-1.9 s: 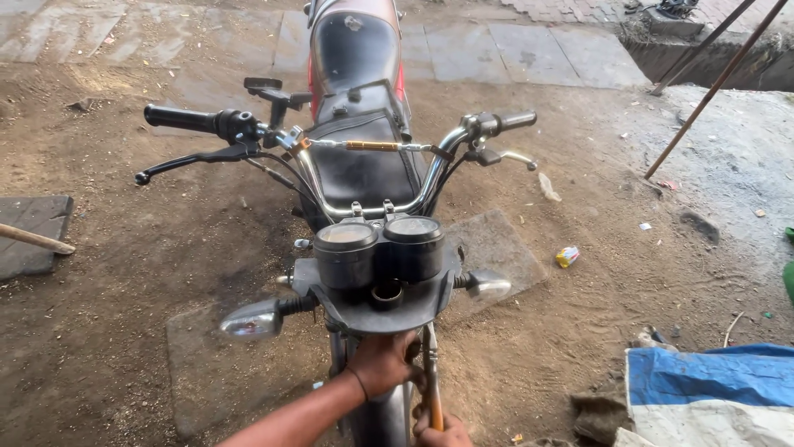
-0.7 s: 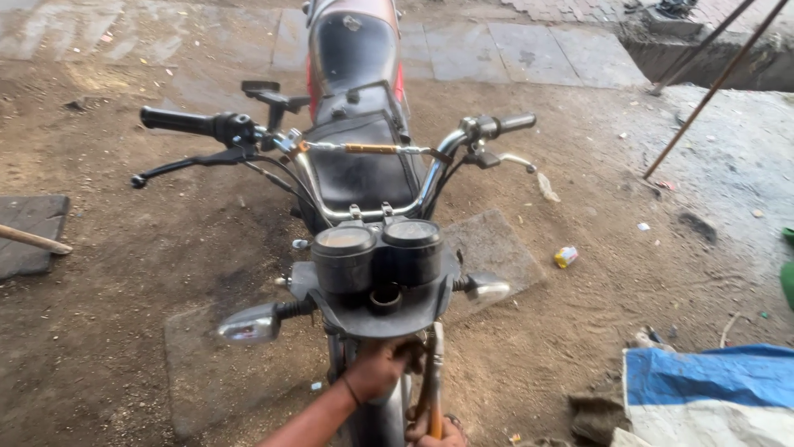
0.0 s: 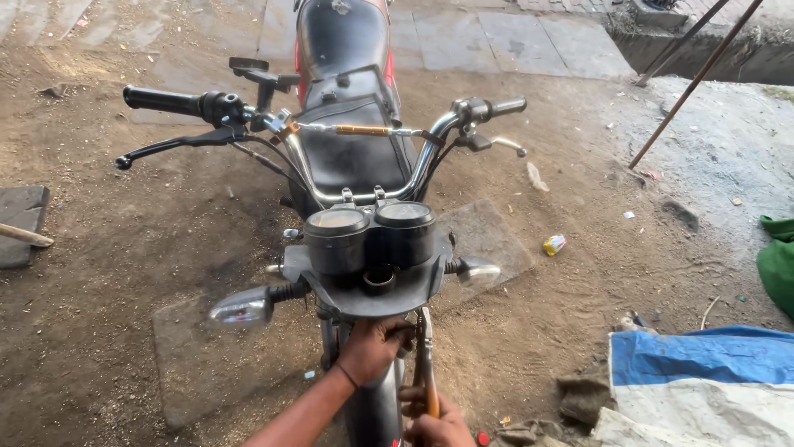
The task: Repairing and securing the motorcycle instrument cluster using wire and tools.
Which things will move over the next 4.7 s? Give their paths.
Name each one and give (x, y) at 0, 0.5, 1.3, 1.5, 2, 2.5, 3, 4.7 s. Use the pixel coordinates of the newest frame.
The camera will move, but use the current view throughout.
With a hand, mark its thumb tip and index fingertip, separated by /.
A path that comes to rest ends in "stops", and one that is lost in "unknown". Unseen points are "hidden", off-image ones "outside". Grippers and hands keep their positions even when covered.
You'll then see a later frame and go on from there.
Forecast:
left hand: (410, 334)/(418, 330) (408, 327)/(410, 323) (418, 369)/(406, 311) (421, 364)/(405, 327) (432, 364)/(411, 337) (434, 364)/(414, 344) (419, 338)/(418, 333) (419, 353)/(414, 330)
right hand: (418, 429)/(405, 397) (419, 426)/(407, 402) (419, 424)/(414, 412) stops

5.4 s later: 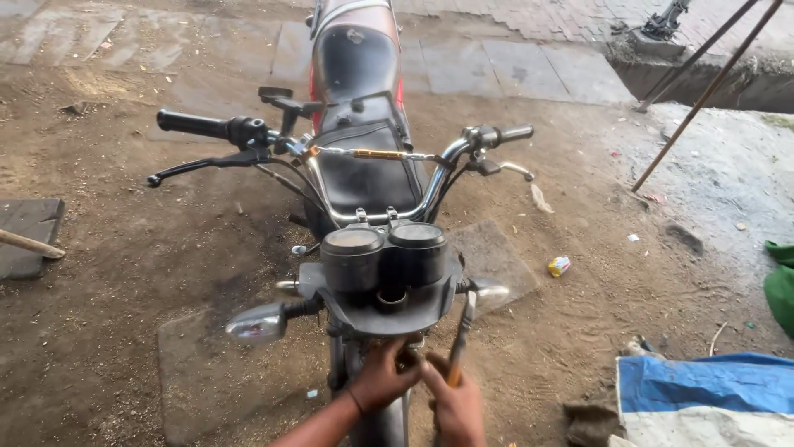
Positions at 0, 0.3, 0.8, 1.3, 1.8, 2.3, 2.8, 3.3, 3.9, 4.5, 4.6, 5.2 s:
pliers with orange handles: (460, 344) (455, 338) (523, 362) (400, 307) (394, 317) (394, 310) stops
bundle of coloured electrical wires: hidden hidden hidden (397, 364) (401, 362) (403, 356) (403, 355) (410, 354) stops
left hand: (429, 368)/(420, 339) (427, 364)/(429, 348) (420, 353)/(425, 354) (399, 402)/(405, 384) (388, 396)/(395, 378) (405, 382)/(412, 374) (403, 375)/(411, 372) (408, 368)/(417, 356) (415, 365)/(422, 353) (411, 369)/(419, 359) (410, 368)/(419, 359) (412, 363)/(408, 359)
right hand: (424, 365)/(430, 358) (428, 353)/(420, 353) (489, 374)/(492, 380) (422, 332)/(422, 311) (428, 337)/(433, 298) (435, 388)/(439, 373) (436, 372)/(435, 361) (426, 369)/(430, 361) (429, 371)/(439, 352) (423, 368)/(425, 356) (426, 365)/(424, 356) (424, 365)/(418, 373)

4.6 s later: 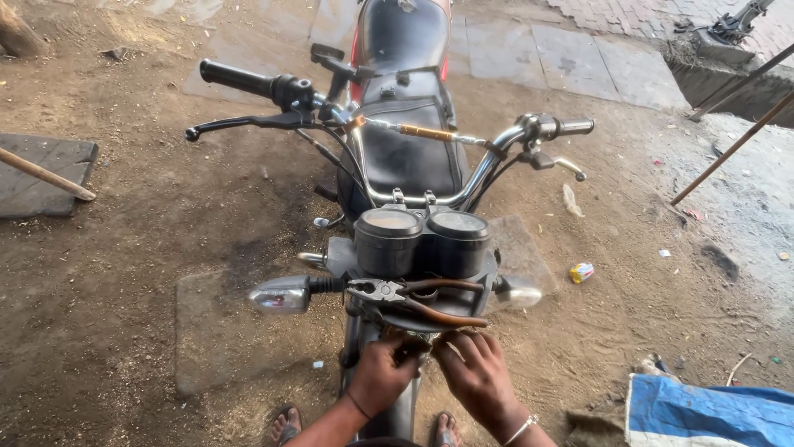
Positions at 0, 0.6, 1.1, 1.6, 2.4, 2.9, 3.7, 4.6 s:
bundle of coloured electrical wires: (422, 338) (420, 339) (421, 343) (421, 342) (415, 342) (418, 332) (409, 324) (415, 324)
left hand: (419, 355)/(429, 347) (422, 350)/(418, 346) (419, 347)/(410, 343) (415, 351)/(410, 349) (407, 342)/(404, 338) (405, 339)/(403, 340) (392, 332)/(392, 328) (401, 326)/(400, 324)
right hand: (437, 355)/(436, 346) (433, 354)/(425, 361) (420, 369)/(433, 354) (423, 357)/(426, 353) (412, 360)/(419, 343) (416, 346)/(418, 348) (409, 345)/(419, 341) (417, 350)/(430, 334)

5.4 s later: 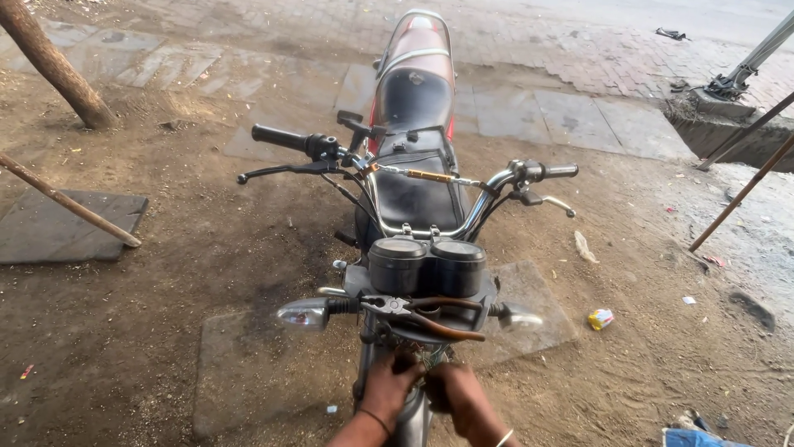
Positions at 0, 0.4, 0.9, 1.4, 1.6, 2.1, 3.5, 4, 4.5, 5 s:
bundle of coloured electrical wires: (426, 355) (425, 359) (427, 360) (425, 360) (425, 358) (422, 358) (411, 368) (410, 367) (409, 370) (407, 363)
left hand: (421, 368)/(419, 366) (417, 364)/(415, 365) (421, 366)/(416, 364) (418, 366)/(414, 364) (417, 368)/(413, 366) (416, 368)/(416, 367) (417, 388)/(414, 385) (416, 392)/(413, 388) (419, 393)/(418, 392) (410, 389)/(416, 383)
right hand: (434, 368)/(428, 377) (423, 388)/(434, 369) (434, 371)/(426, 376) (425, 387)/(434, 372) (425, 379)/(431, 378) (420, 387)/(430, 370) (429, 392)/(428, 388) (431, 392)/(430, 389) (427, 393)/(427, 390) (433, 354)/(433, 346)

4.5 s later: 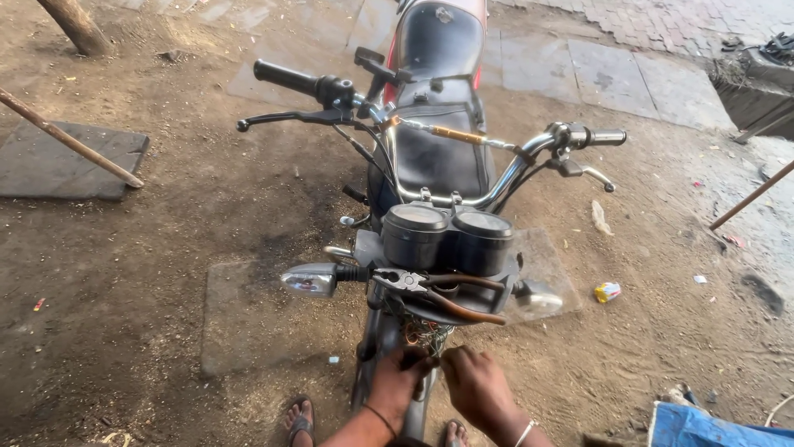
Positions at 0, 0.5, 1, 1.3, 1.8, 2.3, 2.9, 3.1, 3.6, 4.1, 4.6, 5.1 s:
left hand: (434, 361)/(433, 360) (425, 355)/(430, 350) (428, 358)/(430, 351) (423, 365)/(438, 340) (440, 328)/(437, 330) (424, 330)/(433, 318) (427, 318)/(430, 317) (424, 315)/(428, 309) (414, 317)/(422, 310) (420, 311)/(426, 308) (425, 317)/(428, 310) (420, 321)/(423, 307)
right hand: (444, 363)/(443, 359) (451, 324)/(450, 315) (430, 308)/(425, 305) (443, 312)/(436, 311) (441, 319)/(438, 319) (441, 324)/(443, 316) (430, 327)/(433, 320) (437, 324)/(438, 316) (437, 321)/(438, 304) (435, 321)/(434, 318) (441, 300)/(436, 318) (436, 330)/(442, 308)

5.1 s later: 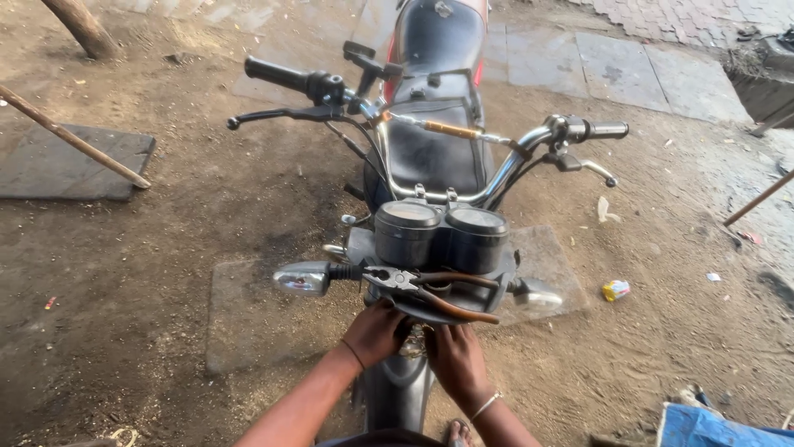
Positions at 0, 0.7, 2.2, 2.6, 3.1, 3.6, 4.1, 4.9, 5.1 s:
right hand: (425, 331)/(431, 309) (428, 328)/(426, 311) (414, 340)/(421, 325) (425, 323)/(423, 308) (430, 318)/(426, 338) (422, 329)/(419, 318) (418, 339)/(422, 331) (424, 321)/(418, 326) (427, 334)/(425, 332)

